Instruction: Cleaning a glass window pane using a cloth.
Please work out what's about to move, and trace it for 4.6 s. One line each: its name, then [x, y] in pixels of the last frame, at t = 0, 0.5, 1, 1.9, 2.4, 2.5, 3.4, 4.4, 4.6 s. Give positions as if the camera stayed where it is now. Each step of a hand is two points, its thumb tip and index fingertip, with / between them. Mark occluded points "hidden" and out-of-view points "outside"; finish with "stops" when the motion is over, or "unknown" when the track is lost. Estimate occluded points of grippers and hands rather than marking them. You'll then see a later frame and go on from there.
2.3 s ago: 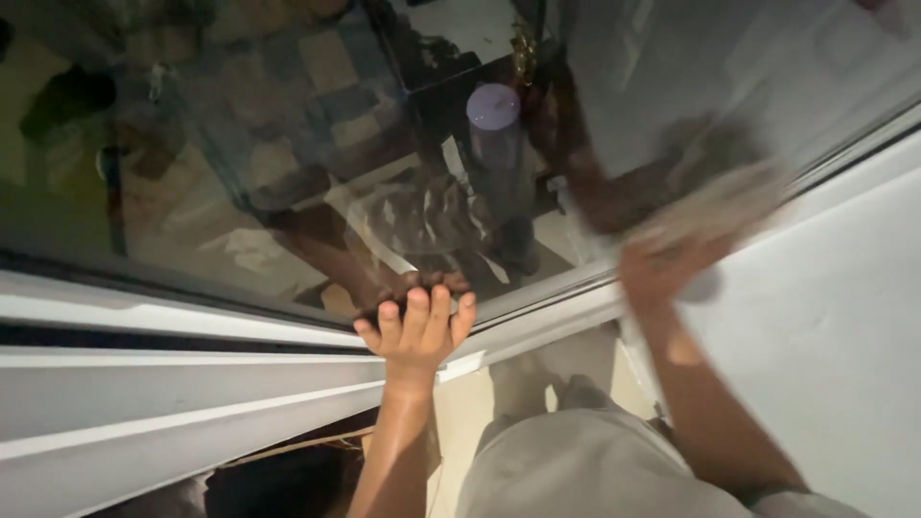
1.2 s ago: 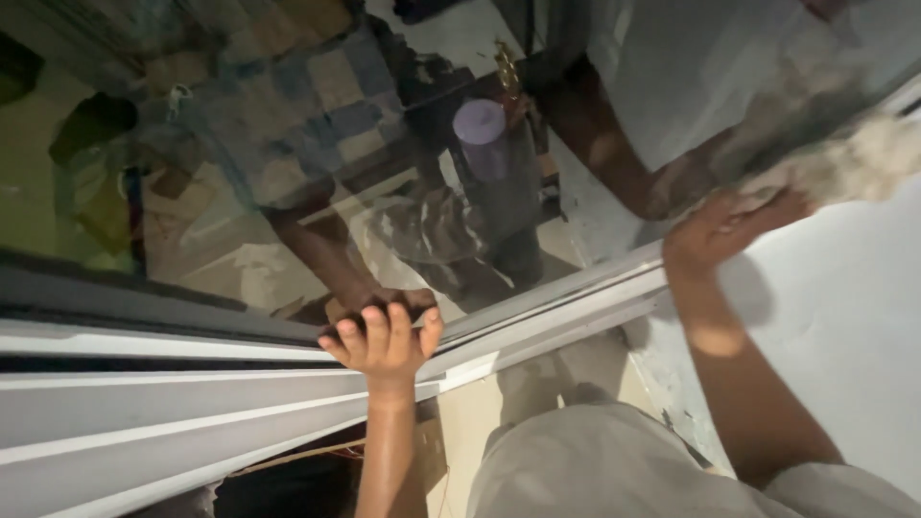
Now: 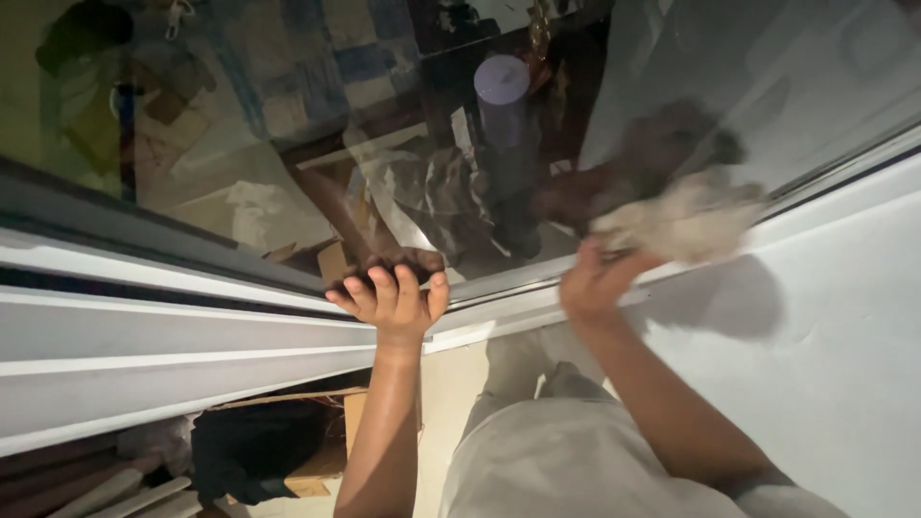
cream patterned cloth: [684, 223] [680, 232] [495, 278] [702, 188] [482, 285] [489, 264] [369, 276] [411, 314] [385, 310]
left hand: [445, 275]/[409, 261] [441, 277]/[407, 266] [440, 280]/[416, 264] [441, 290]/[412, 268] [446, 330]/[416, 268] [444, 329]/[411, 264] [323, 318]/[371, 344] [394, 329]/[415, 328] [349, 329]/[380, 331]
right hand: [588, 231]/[649, 233] [635, 252]/[627, 252] [473, 272]/[481, 265] [643, 250]/[622, 222] [536, 287]/[545, 255] [509, 285]/[513, 262] [395, 303]/[396, 305] [427, 330]/[400, 325] [398, 326]/[371, 325]

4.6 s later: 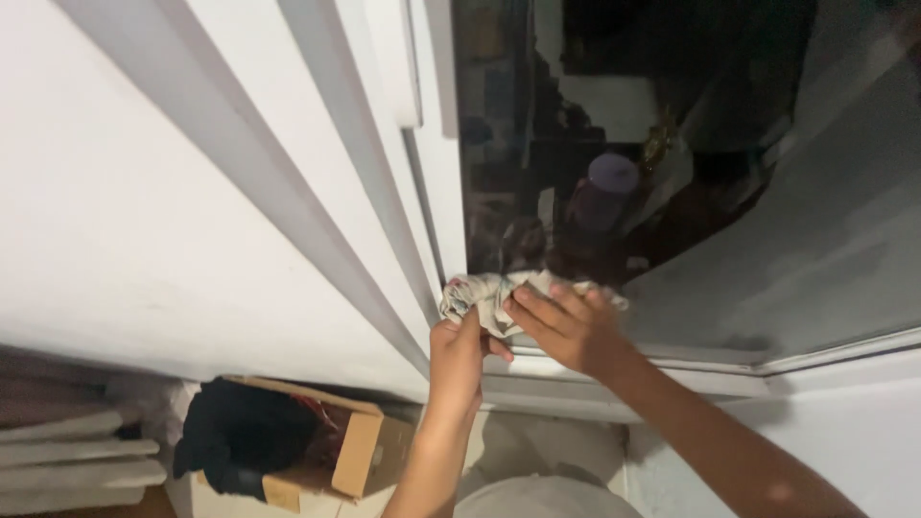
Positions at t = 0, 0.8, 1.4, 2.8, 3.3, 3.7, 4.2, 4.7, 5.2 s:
cream patterned cloth: [518, 296] [513, 324] [518, 338] [495, 339] [511, 342] [590, 352] [699, 376] [676, 360] [548, 348]
left hand: [479, 303]/[501, 315] [481, 334]/[496, 338] [488, 346]/[504, 357] [481, 346]/[481, 345] [510, 354]/[504, 348] [587, 364]/[581, 344] [691, 387]/[683, 371] [669, 358]/[655, 361] [529, 354]/[522, 358]
right hand: [526, 313]/[506, 304] [509, 351]/[499, 334] [523, 363]/[510, 344] [537, 367]/[523, 358] [552, 352]/[553, 356] [626, 369]/[624, 368] [739, 388]/[730, 387] [712, 375]/[700, 380] [585, 357]/[583, 363]

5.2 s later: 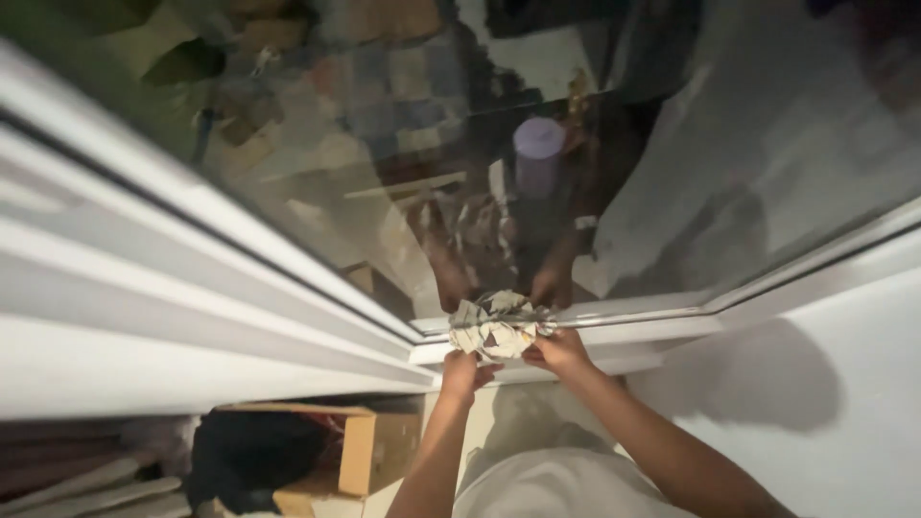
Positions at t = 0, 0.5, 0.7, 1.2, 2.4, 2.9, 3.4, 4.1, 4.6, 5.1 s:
cream patterned cloth: [497, 332] [463, 342] [463, 338] [532, 323] [632, 302] [517, 317] [454, 318] [546, 316] [688, 295] [690, 300]
left hand: [475, 344]/[475, 347] [442, 354]/[450, 348] [443, 334]/[459, 339] [526, 319]/[534, 334] [630, 303]/[636, 321] [503, 322]/[511, 336] [444, 326]/[456, 340] [552, 314]/[553, 349] [698, 299]/[694, 326] [694, 302]/[702, 316]
right hand: [533, 333]/[537, 337] [493, 332]/[501, 337] [496, 323]/[499, 333] [571, 316]/[570, 321] [651, 304]/[656, 314] [535, 318]/[535, 317] [472, 313]/[475, 309] [575, 331]/[576, 322] [725, 302]/[715, 297] [725, 311]/[724, 308]

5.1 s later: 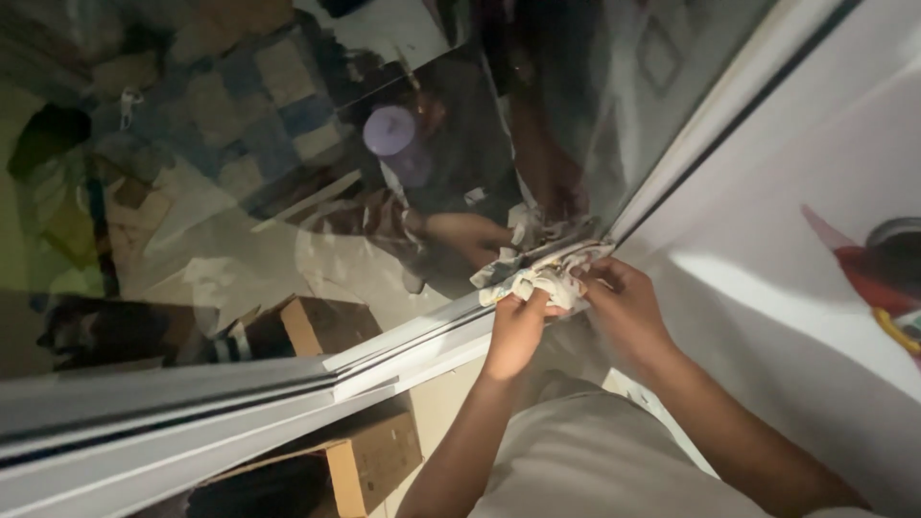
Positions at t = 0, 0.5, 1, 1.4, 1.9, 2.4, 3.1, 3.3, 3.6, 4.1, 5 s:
cream patterned cloth: [547, 278] [442, 316] [318, 364] [320, 372] [421, 324] [580, 249] [563, 252] [516, 269] [411, 320] [261, 387] [381, 313]
left hand: [547, 283]/[561, 291] [432, 316]/[439, 336] [316, 364]/[330, 378] [318, 367]/[338, 380] [415, 326]/[428, 363] [585, 243]/[600, 279] [554, 272]/[570, 259] [500, 294]/[517, 278] [396, 336]/[414, 334] [251, 405]/[278, 401] [375, 336]/[389, 324]
right hand: [580, 279]/[584, 272] [471, 320]/[468, 316] [335, 382]/[335, 384] [334, 387]/[332, 386] [477, 324]/[473, 327] [631, 250]/[623, 239] [604, 279]/[605, 262] [557, 294]/[554, 277] [445, 346]/[437, 336] [272, 424]/[271, 403] [421, 340]/[427, 310]

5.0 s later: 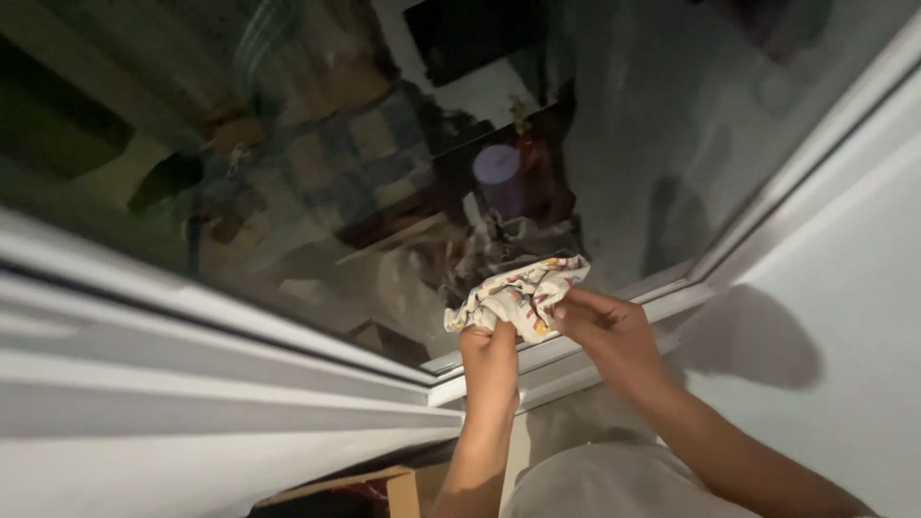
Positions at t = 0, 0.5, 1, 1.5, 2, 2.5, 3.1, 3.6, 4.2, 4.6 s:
cream patterned cloth: [518, 295] [699, 217] [721, 223] [574, 272] [412, 336] [379, 358] [186, 171] [302, 239] [300, 321] [238, 287]
left hand: [510, 316]/[522, 307] [718, 226]/[733, 237] [731, 235]/[740, 236] [562, 297]/[573, 282] [405, 365]/[416, 359] [335, 398]/[374, 402] [287, 441]/[284, 425] [325, 381]/[296, 359] [334, 354]/[313, 344] [339, 355]/[304, 337]
right hand: [557, 317]/[558, 296] [731, 264]/[733, 237] [739, 274]/[731, 244] [609, 313]/[598, 304] [438, 388]/[428, 375] [386, 411]/[358, 378] [167, 157]/[117, 179] [329, 309]/[292, 250] [332, 335]/[292, 327] [248, 317]/[248, 319]

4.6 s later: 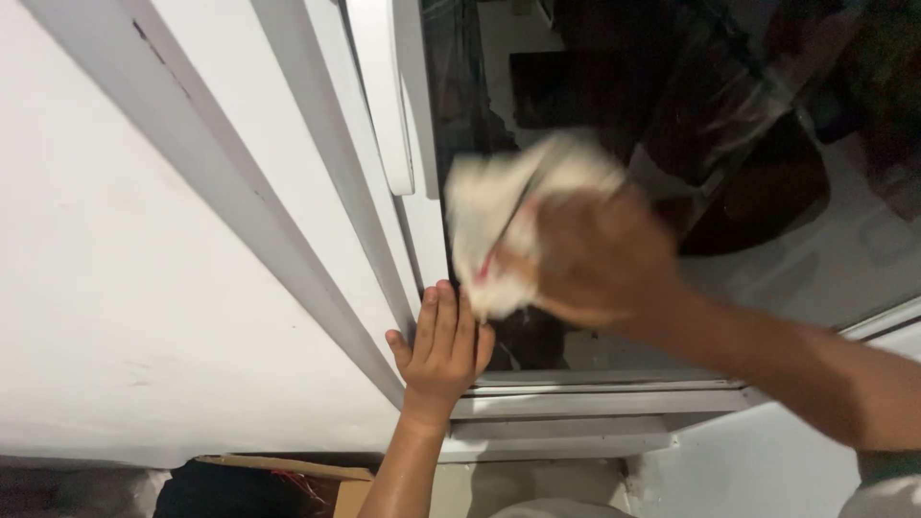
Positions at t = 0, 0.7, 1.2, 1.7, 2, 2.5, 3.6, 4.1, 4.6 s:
cream patterned cloth: [525, 216] [522, 244] [639, 125] [808, 50] [630, 261] [665, 222] outside outside outside
left hand: [481, 318]/[465, 289] [483, 316]/[464, 284] [486, 317]/[468, 285] [490, 315]/[471, 282] [493, 319]/[475, 286] [572, 319]/[544, 281] [596, 303]/[561, 270] [596, 303]/[561, 269] [586, 304]/[559, 272]
right hand: [519, 244]/[518, 246] [540, 259]/[513, 254] [584, 200]/[589, 153] [691, 101]/[754, 43] [637, 266]/[636, 261] [652, 252]/[663, 229] [820, 205]/outside outside [869, 240]/outside

